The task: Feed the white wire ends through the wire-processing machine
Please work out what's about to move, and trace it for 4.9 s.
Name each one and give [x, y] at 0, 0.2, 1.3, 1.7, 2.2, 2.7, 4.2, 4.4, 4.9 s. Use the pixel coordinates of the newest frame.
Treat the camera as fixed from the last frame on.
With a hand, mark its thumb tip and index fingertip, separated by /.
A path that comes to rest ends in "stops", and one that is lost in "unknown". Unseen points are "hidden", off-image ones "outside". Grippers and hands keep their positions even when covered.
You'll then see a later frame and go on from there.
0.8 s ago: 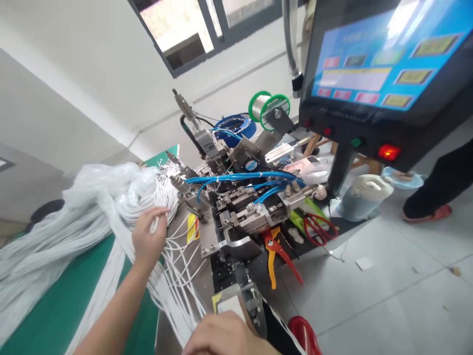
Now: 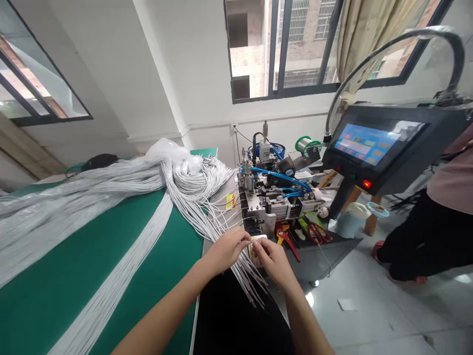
single white wire: [250, 242] [245, 240] [236, 249] [236, 252] [238, 257] [238, 225] [189, 201] [190, 204] [194, 206]
left hand: [249, 241]/[251, 245] [244, 243]/[246, 248] [238, 250]/[239, 255] [237, 251]/[235, 261] [240, 257]/[237, 270] [226, 222]/[227, 223] [163, 198]/[169, 197] [176, 197]/[186, 193] [187, 200]/[194, 216]
right hand: [253, 242]/[254, 255] [248, 242]/[250, 255] [244, 248]/[245, 266] [241, 254]/[249, 271] [241, 262]/[254, 274] [255, 226]/[259, 244] [204, 199]/[206, 205] [193, 210]/[196, 212] [194, 200]/[196, 203]

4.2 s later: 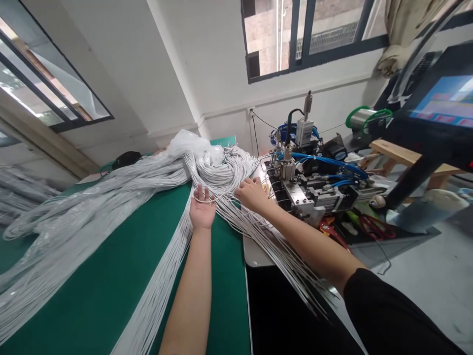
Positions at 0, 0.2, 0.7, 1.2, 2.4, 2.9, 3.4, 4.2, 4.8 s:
bundle of white wires: [231, 211] [231, 211] [231, 211] [231, 211] [231, 211] [231, 211] [231, 211] [237, 226] [236, 223]
single white wire: [222, 196] [223, 199] [228, 201] [227, 200] [225, 197] [237, 180] [244, 189] hidden hidden
single white wire: hidden hidden hidden hidden hidden hidden hidden [292, 268] [307, 240]
left hand: [194, 194]/[201, 193] [207, 192]/[217, 187] [221, 195]/[228, 212] [218, 192]/[221, 201] [224, 194]/[234, 198] [229, 170]/[233, 175] unknown
right hand: [237, 193]/[239, 199] [228, 205]/[230, 208] [227, 195]/[228, 197] [232, 209]/[233, 210] [229, 195]/[224, 198] [241, 180]/[246, 172] [245, 182]/[238, 178] [322, 298]/[325, 304] [334, 245]/[332, 246]

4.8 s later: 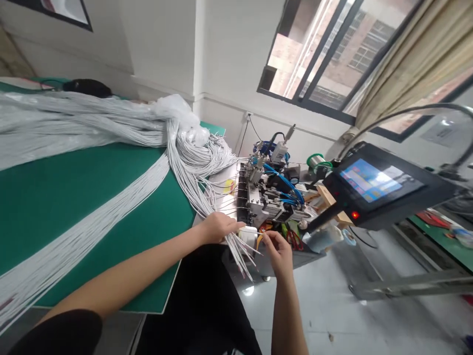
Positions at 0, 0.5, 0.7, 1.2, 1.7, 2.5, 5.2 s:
single white wire: [247, 230] [246, 223] [244, 220] [243, 221] [243, 220] [243, 220] hidden
left hand: [235, 232]/[242, 226] [236, 228]/[243, 221] [235, 221]/[241, 218] [235, 217]/[239, 218] [236, 218]/[240, 218] [231, 221]/[240, 219] [232, 219]/[240, 217]
right hand: [264, 236]/[262, 238] [262, 217]/[259, 217] [261, 218]/[258, 217] [259, 220]/[255, 220] [255, 219]/[257, 227] [254, 219]/[255, 226] [283, 235]/[284, 234]

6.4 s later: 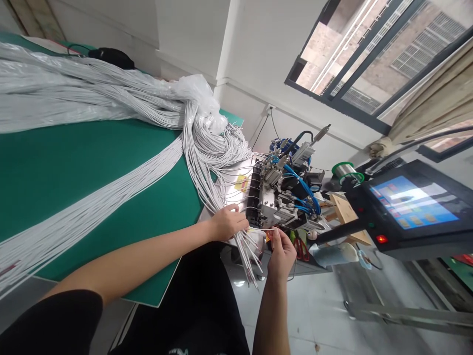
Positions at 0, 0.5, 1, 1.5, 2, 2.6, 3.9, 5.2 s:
single white wire: [254, 230] [255, 223] [252, 220] [250, 221] hidden hidden hidden hidden
single white wire: hidden hidden hidden hidden [256, 236] [255, 230] [256, 220] hidden
left hand: [247, 226]/[243, 228] [241, 221]/[250, 220] [237, 221]/[247, 219] [237, 222]/[246, 220] [242, 222]/[250, 219] [243, 227]/[253, 228] [240, 225]/[254, 220] [247, 220]/[256, 215]
right hand: [276, 231]/[273, 228] [267, 229]/[266, 230] [265, 223]/[265, 230] [266, 224]/[265, 235] [271, 238]/[268, 243] [261, 233]/[258, 236] [264, 223]/[264, 230] unknown

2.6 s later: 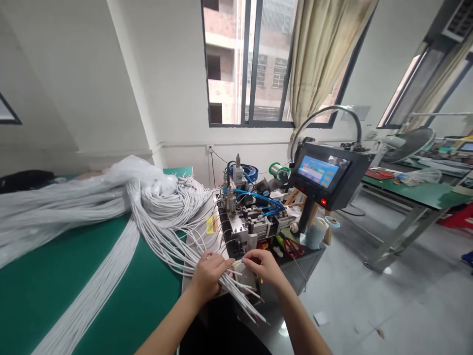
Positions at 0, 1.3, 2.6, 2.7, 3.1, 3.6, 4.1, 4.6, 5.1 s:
bundle of white wires: [174, 256] [182, 254] [185, 254] [186, 252] [179, 252] [180, 251] [182, 250] [181, 252] [177, 252]
single white wire: [236, 261] [237, 250] hidden hidden hidden hidden hidden hidden hidden
single white wire: hidden hidden [241, 263] [241, 260] [236, 253] [237, 255] [239, 250] [237, 251] hidden
left hand: [225, 267]/[234, 261] [225, 265]/[235, 252] [228, 257]/[234, 245] [228, 257]/[234, 246] [229, 256]/[232, 251] [229, 257]/[233, 257] [227, 260]/[237, 251] [225, 263]/[233, 252] [225, 261]/[231, 254]
right hand: [242, 261]/[243, 265] [244, 248]/[248, 254] unknown

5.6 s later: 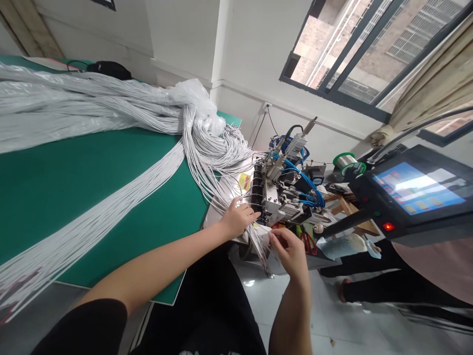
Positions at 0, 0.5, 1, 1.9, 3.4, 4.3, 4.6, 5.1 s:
single white wire: hidden hidden hidden [265, 226] [274, 225] [269, 224] [265, 223] [263, 218]
left hand: [252, 217]/[260, 214] [252, 219]/[258, 221] [247, 221]/[260, 217] [245, 222]/[254, 217] [260, 224]/[265, 217] [260, 228]/[258, 226] [255, 225]/[255, 223] [250, 223]/[259, 218]
right hand: [271, 234]/[269, 237] [276, 219]/[274, 221] [269, 219]/[270, 225] [279, 228]/[277, 235] [288, 229]/[285, 226] [287, 224]/[282, 221] [281, 222]/[276, 222] [271, 218]/[269, 224]

